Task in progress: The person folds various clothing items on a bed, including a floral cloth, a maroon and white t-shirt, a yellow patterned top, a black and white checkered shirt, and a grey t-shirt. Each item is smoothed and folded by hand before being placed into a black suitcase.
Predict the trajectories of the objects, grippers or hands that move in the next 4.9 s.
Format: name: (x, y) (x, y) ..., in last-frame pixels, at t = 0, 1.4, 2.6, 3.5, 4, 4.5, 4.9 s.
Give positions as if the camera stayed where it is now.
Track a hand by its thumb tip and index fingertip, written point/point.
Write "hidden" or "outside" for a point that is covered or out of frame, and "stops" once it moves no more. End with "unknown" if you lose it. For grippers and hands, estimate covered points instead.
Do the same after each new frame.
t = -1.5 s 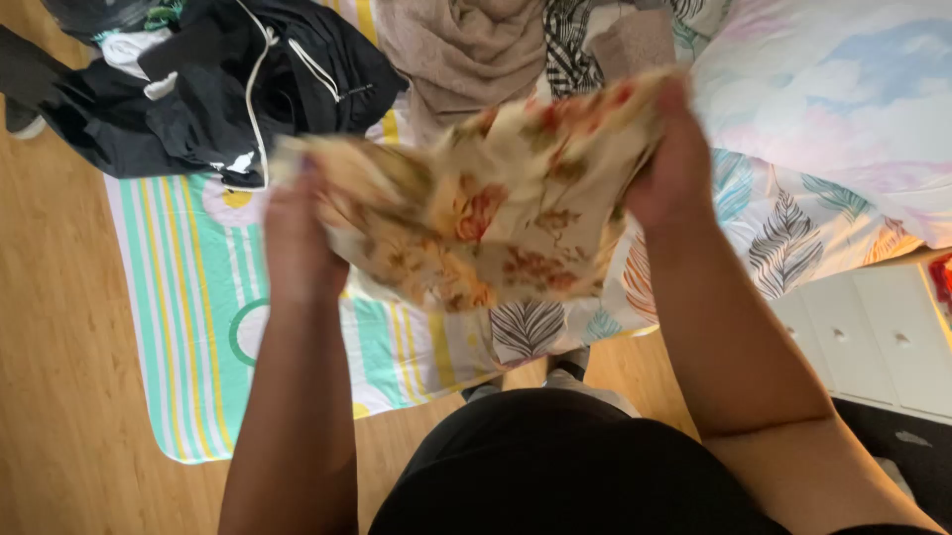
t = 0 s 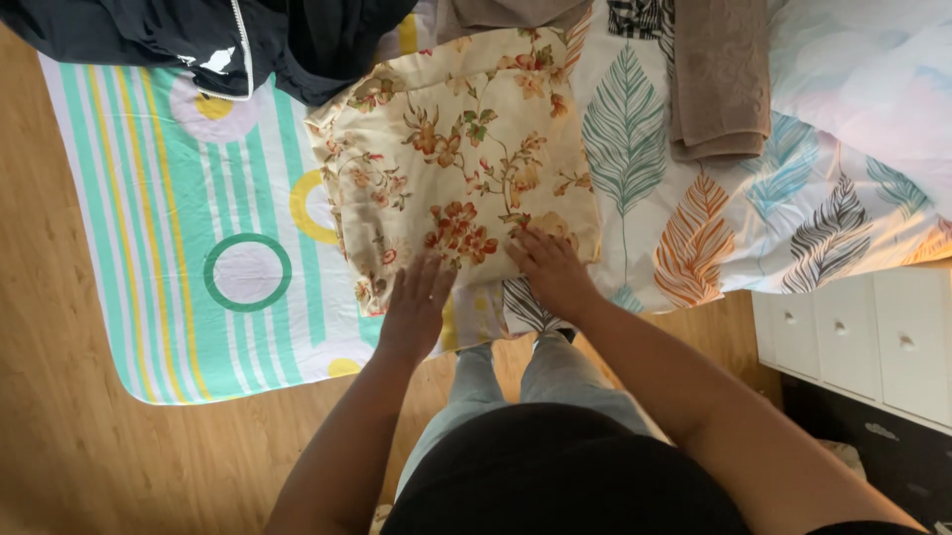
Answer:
cream floral cloth: (454, 163) (464, 189) (414, 49) (446, 183) (429, 152) (437, 169) (472, 187)
left hand: (430, 302)/(445, 269) (431, 168)/(416, 140) (369, 157)/(356, 136) (399, 225)/(398, 220) (393, 170)/(381, 173) (388, 174)/(370, 173) (422, 175)/(426, 186)
right hand: (534, 275)/(511, 244) (499, 250)/(499, 258) (525, 111)/(513, 109) (519, 221)/(523, 223) (467, 145)/(477, 129) (473, 166)/(491, 163) (519, 176)/(525, 181)

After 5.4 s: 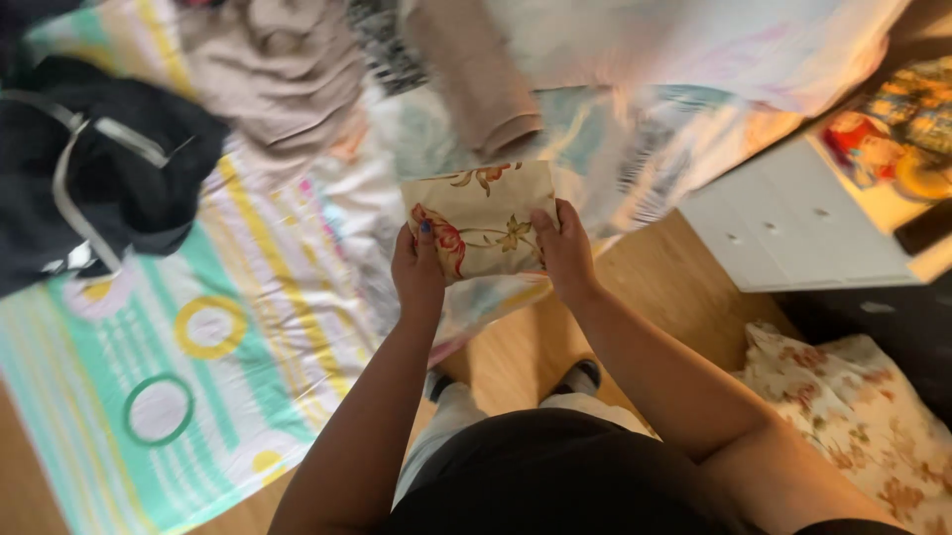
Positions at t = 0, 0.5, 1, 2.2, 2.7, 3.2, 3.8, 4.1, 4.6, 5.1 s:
cream floral cloth: (482, 220) (865, 294) outside outside outside outside outside outside hidden hidden
left hand: (424, 227)/(429, 220) (801, 257)/(805, 229) outside outside outside outside outside outside outside outside
right hand: (537, 210)/(535, 205) outside outside outside outside outside outside outside outside outside

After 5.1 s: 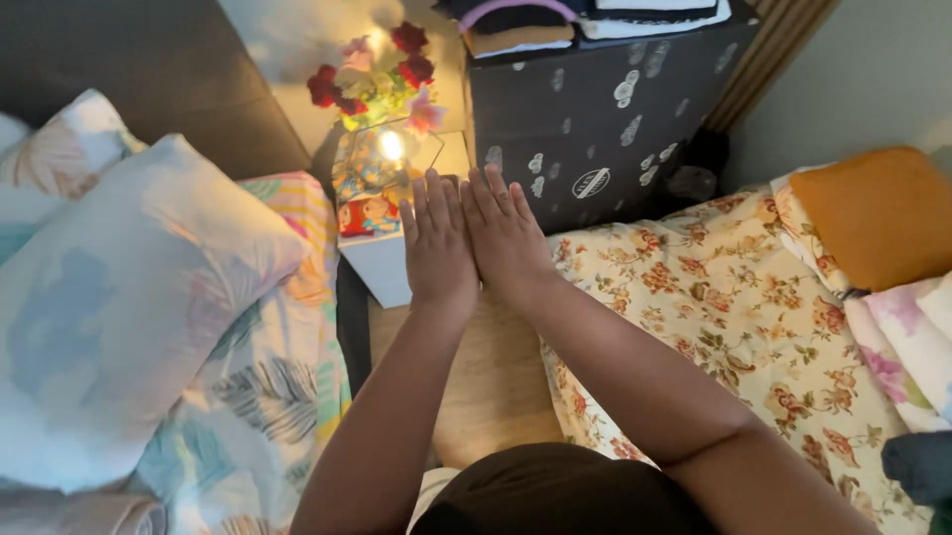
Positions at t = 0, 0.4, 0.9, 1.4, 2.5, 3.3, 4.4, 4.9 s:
maroon and white printed t-shirt: hidden hidden outside outside outside outside outside (241, 508)
left hand: (458, 228)/(443, 179) (393, 288)/(361, 243) (113, 522)/(37, 503) outside outside outside outside outside
right hand: (476, 230)/(467, 182) (411, 289)/(385, 241) (111, 527)/(47, 503) outside outside outside outside outside

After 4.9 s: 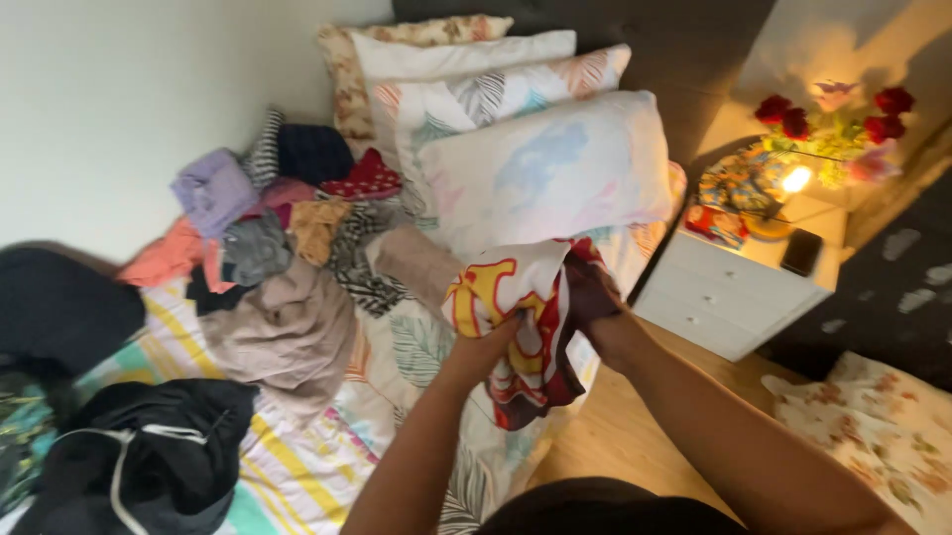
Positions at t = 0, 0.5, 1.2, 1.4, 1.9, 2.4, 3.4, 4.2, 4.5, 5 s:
maroon and white printed t-shirt: (524, 320) (556, 302) (611, 376) (571, 390) (466, 422) (461, 413) (418, 430) (435, 453) (433, 413) (438, 456)
left hand: (524, 322)/(522, 296) (634, 376)/(623, 323) (558, 373)/(557, 344) (494, 377)/(482, 327) (378, 407)/(387, 354) (322, 383)/(321, 331) (298, 373)/(291, 368) (322, 398)/(308, 388) (291, 382)/(280, 354) (349, 436)/(351, 403)
right hand: (552, 275)/(538, 260) (629, 306)/(609, 281) (704, 377)/(664, 349) (628, 375)/(607, 356) (485, 390)/(474, 376) (460, 393)/(448, 380) (408, 458)/(420, 448) (414, 472)/(419, 447) (442, 436)/(435, 411) (384, 463)/(394, 428)

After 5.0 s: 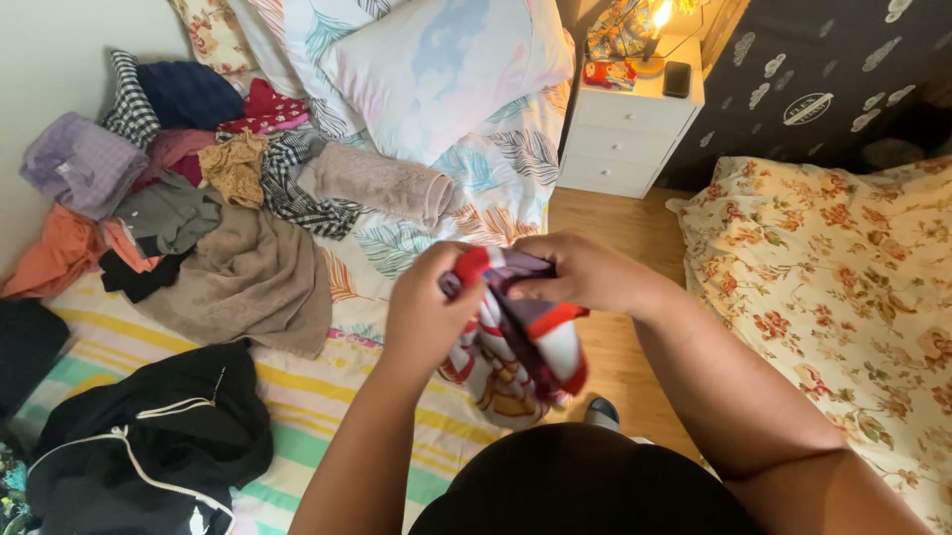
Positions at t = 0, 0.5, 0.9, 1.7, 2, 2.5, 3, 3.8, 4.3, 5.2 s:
maroon and white printed t-shirt: (510, 327) (492, 306) (493, 321) (546, 252) (553, 254) (534, 240) (545, 242) (377, 144) (429, 256) (451, 256)
left hand: (485, 282)/(474, 258) (469, 273)/(453, 260) (467, 272)/(453, 262) (504, 327)/(487, 312) (484, 286)/(471, 273) (419, 253)/(416, 254) (446, 284)/(438, 262) (376, 211)/(368, 202) (489, 336)/(468, 322) (442, 333)/(438, 333)
right hand: (516, 297)/(508, 274) (525, 257)/(497, 220) (513, 285)/(482, 254) (633, 133)/(614, 117) (668, 100)/(658, 91) (665, 125)/(654, 110) (673, 115)/(655, 106) (503, 124)/(480, 113) (539, 259)/(522, 254) (432, 324)/(420, 323)

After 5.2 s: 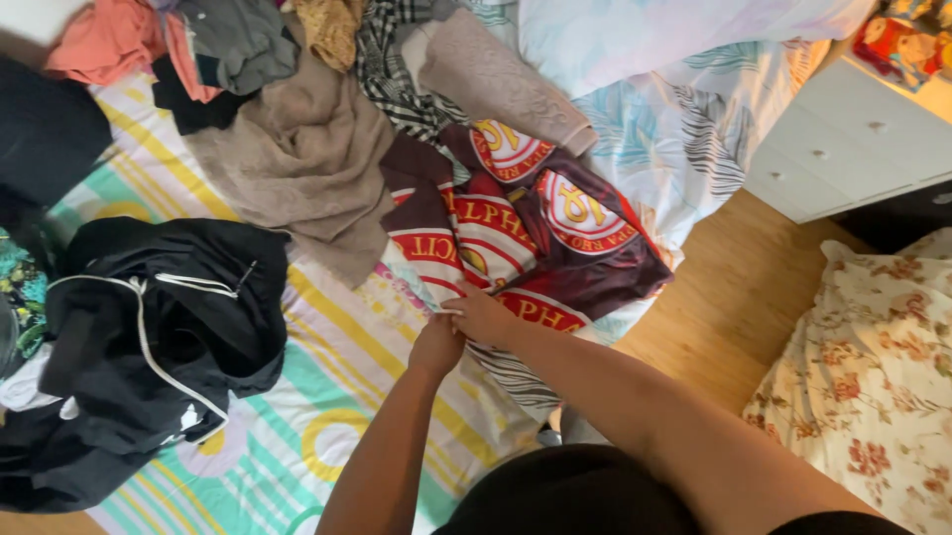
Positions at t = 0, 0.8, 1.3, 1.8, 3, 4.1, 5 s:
maroon and white printed t-shirt: (513, 245) (495, 242) (453, 268) (448, 271) (452, 267) (455, 261) (444, 269)
left hand: (463, 331)/(460, 326) (414, 304)/(377, 268) (329, 362)/(323, 361) (390, 347)/(390, 335) (523, 264)/(519, 251) (526, 277)/(528, 265) (480, 209)/(473, 191)
right hand: (456, 320)/(444, 308) (445, 377)/(431, 371) (435, 367)/(414, 349) (453, 335)/(443, 324) (583, 246)/(577, 235) (600, 239)/(599, 231) (529, 177)/(524, 159)

